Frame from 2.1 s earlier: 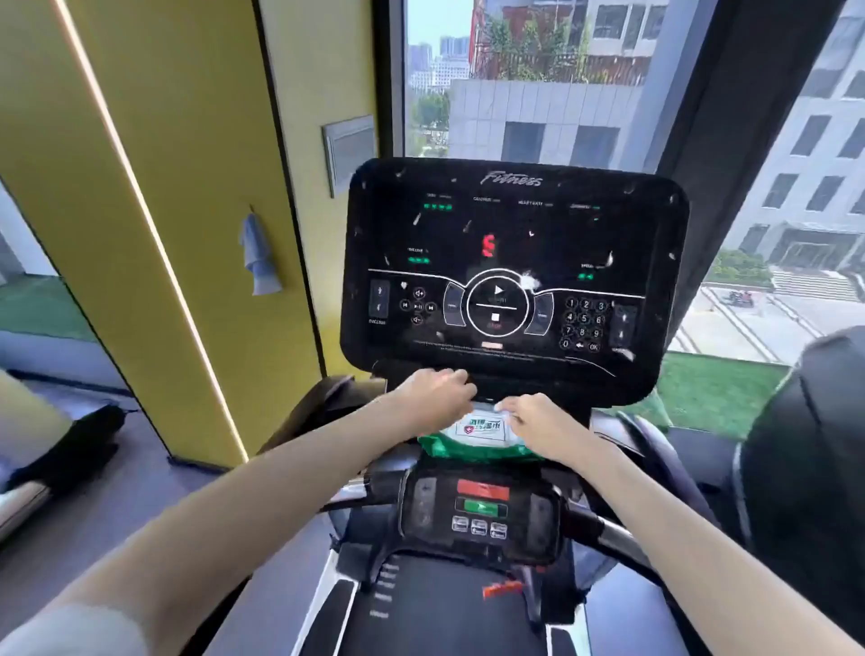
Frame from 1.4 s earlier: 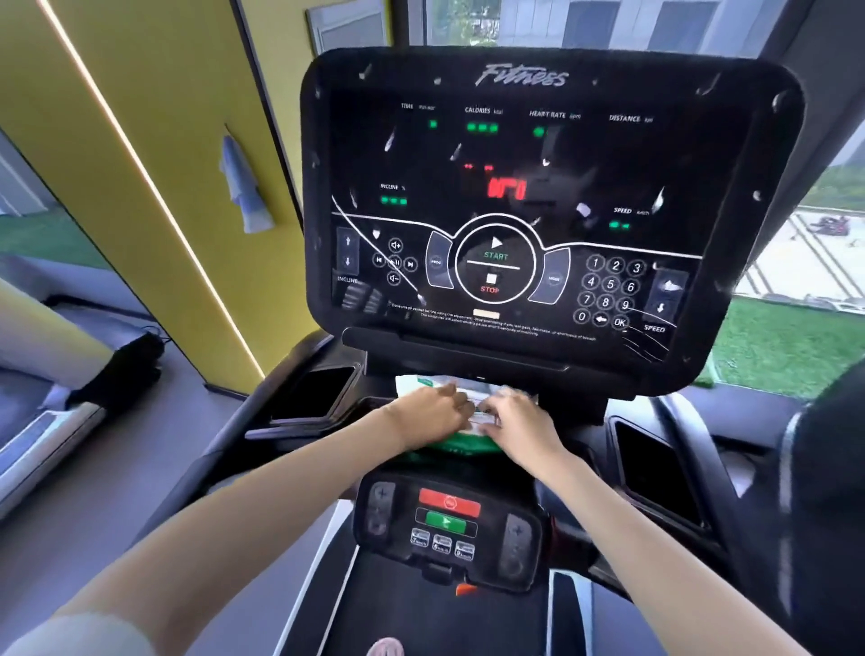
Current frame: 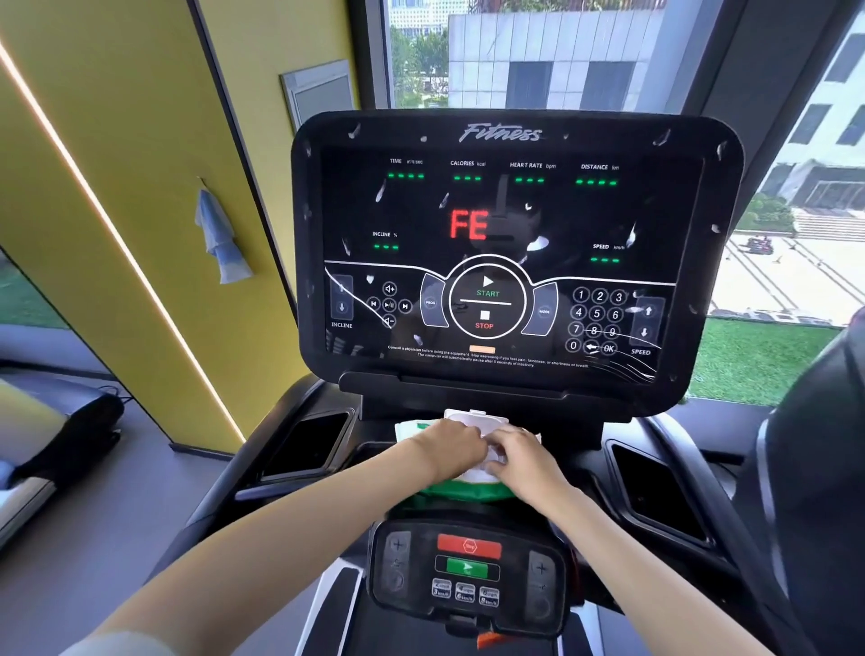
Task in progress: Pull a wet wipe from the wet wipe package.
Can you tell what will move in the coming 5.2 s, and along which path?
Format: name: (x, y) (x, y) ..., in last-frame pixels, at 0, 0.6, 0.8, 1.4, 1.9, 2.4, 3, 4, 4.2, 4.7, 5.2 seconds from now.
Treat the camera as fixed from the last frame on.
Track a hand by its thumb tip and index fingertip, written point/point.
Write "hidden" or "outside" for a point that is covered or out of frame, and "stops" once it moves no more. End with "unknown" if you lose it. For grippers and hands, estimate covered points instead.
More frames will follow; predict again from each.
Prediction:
green and white wet wipe package: (469, 464) (467, 464) (468, 465) (468, 467) (466, 468) (468, 469) (459, 473) (463, 482) stops
white wet wipe: hidden hidden hidden hidden hidden hidden (469, 398) (408, 397) (405, 391) (401, 362) (428, 381)
left hand: (458, 440)/(472, 438) (461, 448)/(460, 449) (460, 442)/(458, 442) (459, 450)/(460, 453) (464, 447)/(460, 450) (449, 440)/(467, 438) (439, 368)/(442, 378) (413, 367)/(423, 348) (400, 359)/(407, 338) (401, 336)/(421, 346) (430, 358)/(438, 349)
right hand: (486, 461)/(479, 444) (491, 463)/(491, 454) (491, 462)/(489, 451) (488, 465)/(488, 453) (487, 459)/(484, 447) (484, 459)/(486, 454) (488, 460)/(490, 462) (437, 385)/(414, 421) (427, 362)/(418, 369) (422, 326)/(421, 335) (445, 321)/(437, 325)

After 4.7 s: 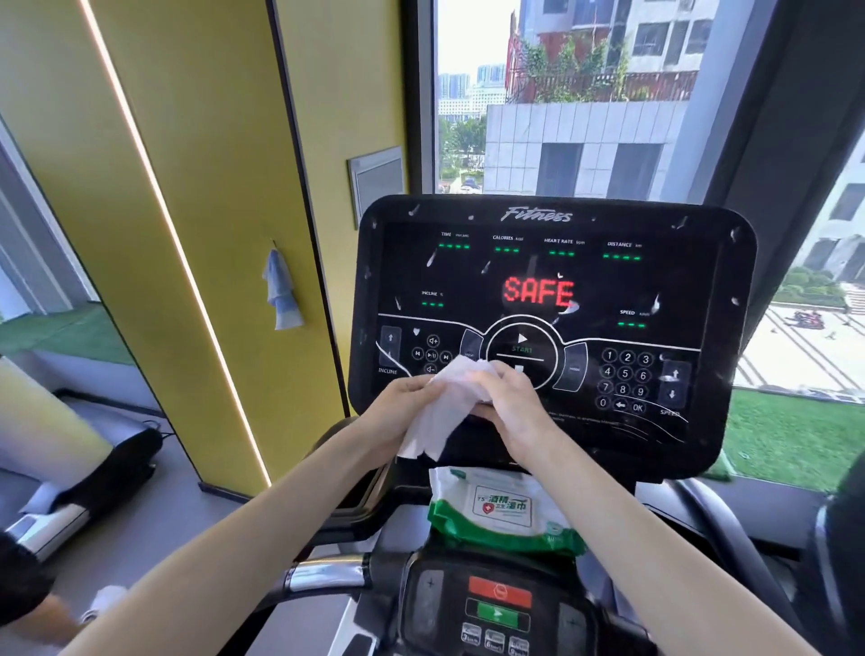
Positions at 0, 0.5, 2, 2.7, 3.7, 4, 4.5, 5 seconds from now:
white wet wipe: (443, 406) (466, 424) (460, 409) (459, 405) (452, 375) (467, 366) (516, 397) (526, 379)
left hand: (444, 382)/(461, 393) (470, 403)/(477, 396) (472, 327)/(484, 314) (414, 342)/(432, 354) (406, 355)/(433, 346) (403, 348)/(430, 330) (519, 389)/(523, 394) (510, 382)/(530, 371)
right hand: (464, 374)/(463, 382) (483, 371)/(476, 375) (458, 374)/(459, 376) (490, 359)/(477, 368) (497, 357)/(497, 334) (517, 347)/(508, 336) (567, 329)/(538, 319) (544, 387)/(534, 373)

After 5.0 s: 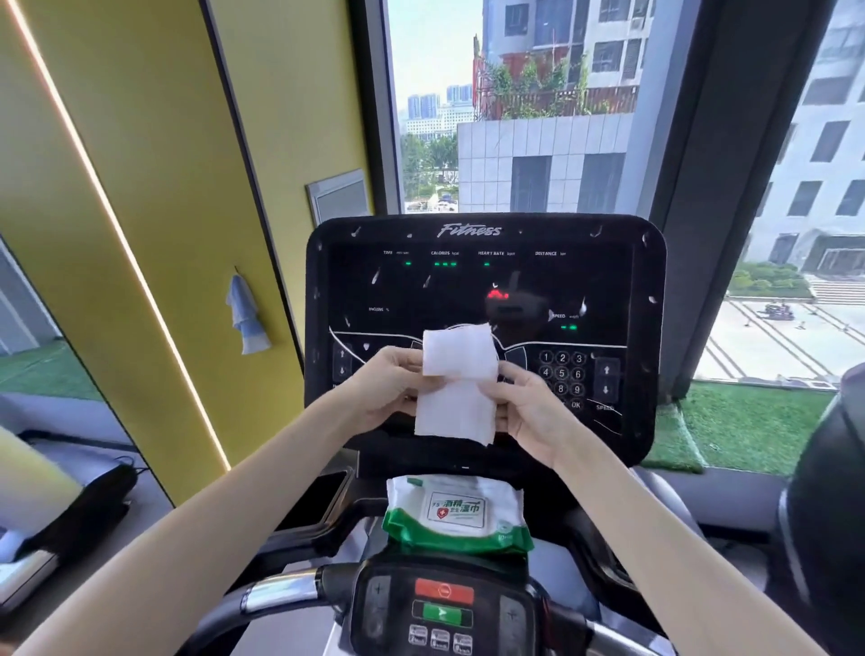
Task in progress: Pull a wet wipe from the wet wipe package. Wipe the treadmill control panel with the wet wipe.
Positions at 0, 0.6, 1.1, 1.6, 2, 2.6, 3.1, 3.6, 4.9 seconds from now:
white wet wipe: (458, 384) (441, 425) (358, 373) (299, 295) (330, 266) (340, 266) (316, 253) (320, 303) (318, 294)
left hand: (442, 388)/(460, 376) (434, 424)/(435, 388) (361, 372)/(361, 338) (299, 281)/(302, 278) (314, 271)/(326, 266) (331, 272)/(338, 265) (310, 260)/(317, 253) (304, 300)/(322, 302) (309, 297)/(318, 294)
right hand: (476, 390)/(466, 378) (448, 392)/(444, 399) (371, 362)/(358, 355) (349, 304)/(339, 293) (367, 318)/(350, 276) (364, 331)/(349, 281) (372, 322)/(353, 282) (372, 320)/(350, 280) (385, 359)/(363, 317)

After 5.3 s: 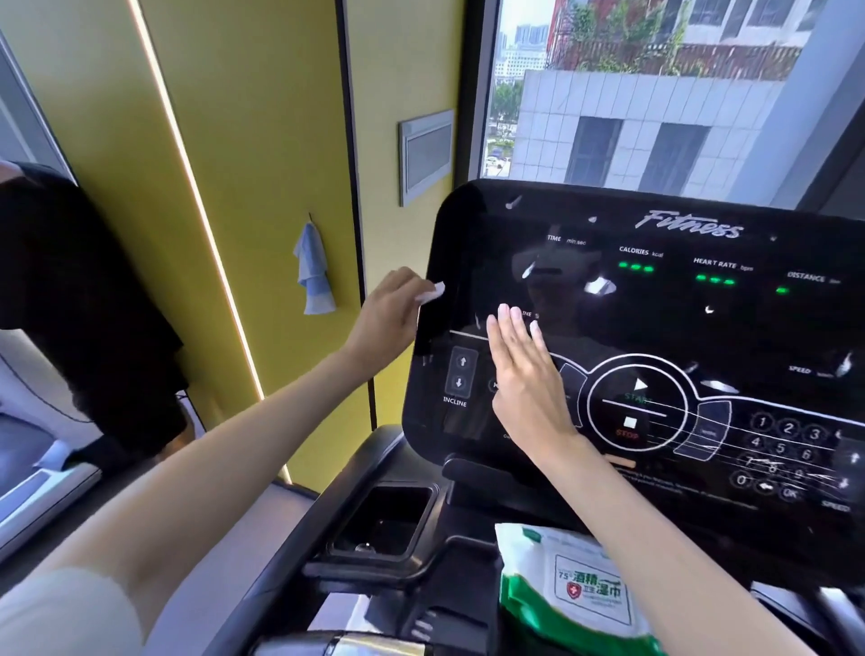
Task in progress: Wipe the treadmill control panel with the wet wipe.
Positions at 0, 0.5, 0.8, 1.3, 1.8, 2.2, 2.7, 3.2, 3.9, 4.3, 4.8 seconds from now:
white wet wipe: (430, 293) (440, 358) (437, 334) (435, 387) (421, 403) (441, 409) (426, 382) (414, 392) (432, 459) (440, 441) (467, 435)
left hand: (420, 293)/(428, 296) (415, 354)/(433, 355) (414, 337)/(431, 331) (410, 387)/(430, 382) (395, 399)/(417, 396) (414, 411)/(437, 407) (404, 386)/(422, 379) (396, 403)/(413, 396) (410, 460)/(434, 449) (422, 442)/(443, 430) (439, 436)/(466, 430)
right hand: (525, 379)/(501, 319) (527, 377)/(501, 317) (516, 405)/(486, 363) (510, 402)/(486, 411) (498, 438)/(472, 431) (500, 452)/(474, 432) (495, 460)/(472, 448) (496, 461)/(475, 447) (484, 482)/(481, 453) stops

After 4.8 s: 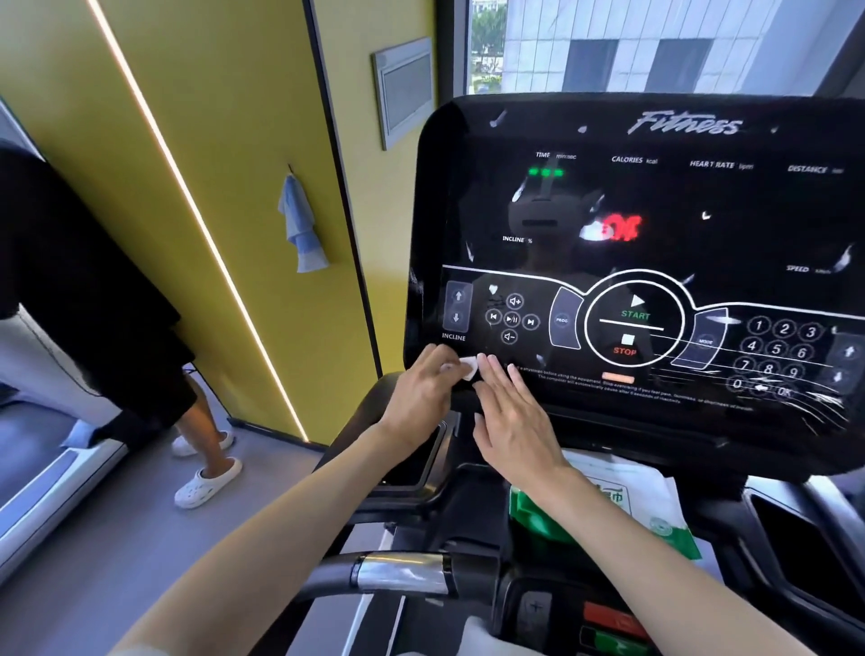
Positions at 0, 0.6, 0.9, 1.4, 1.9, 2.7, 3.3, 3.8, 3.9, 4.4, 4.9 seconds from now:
white wet wipe: (468, 367) (424, 350) (432, 370) (441, 204) (512, 103) (455, 74) (556, 60) (570, 61) (628, 100) (533, 76) (634, 63)
left hand: (441, 370)/(467, 362) (408, 367)/(425, 350) (409, 380)/(433, 362) (431, 213)/(440, 205) (505, 107)/(513, 102) (464, 85)/(475, 95) (565, 84)/(565, 86) (580, 85)/(581, 87) (617, 107)/(621, 99) (544, 78)/(543, 84) (625, 104)/(638, 110)
right hand: (483, 411)/(482, 384) (485, 412)/(483, 388) (480, 414)/(482, 386) (519, 297)/(519, 257) (605, 231)/(594, 166) (607, 234)/(592, 174) (672, 213)/(661, 130) (681, 223)/(664, 143) (683, 222)/(665, 144) (689, 220)/(666, 150) (743, 240)/(737, 159)

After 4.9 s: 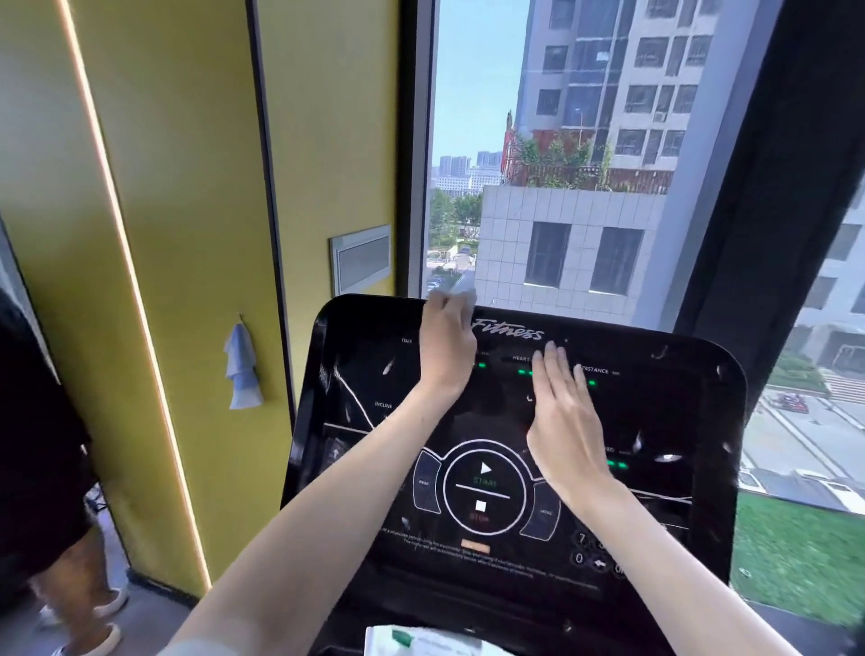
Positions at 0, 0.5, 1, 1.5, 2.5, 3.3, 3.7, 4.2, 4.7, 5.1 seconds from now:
white wet wipe: (462, 288) (519, 320) (462, 278) (521, 313) (559, 312) (633, 330) (642, 311) (660, 308) (677, 315) (733, 332)
left hand: (459, 313)/(470, 318) (515, 322)/(521, 313) (457, 310)/(471, 281) (506, 333)/(521, 312) (547, 340)/(565, 318) (623, 344)/(642, 329) (635, 323)/(646, 307) (658, 316)/(667, 302) (672, 326)/(677, 316) (719, 348)/(731, 339)
right hand: (559, 422)/(544, 358) (564, 427)/(546, 362) (569, 430)/(544, 365) (623, 434)/(595, 380) (619, 450)/(590, 389) (665, 447)/(652, 382) (671, 468)/(645, 392) (673, 447)/(661, 375) (730, 494)/(715, 420) (729, 499)/(714, 420)

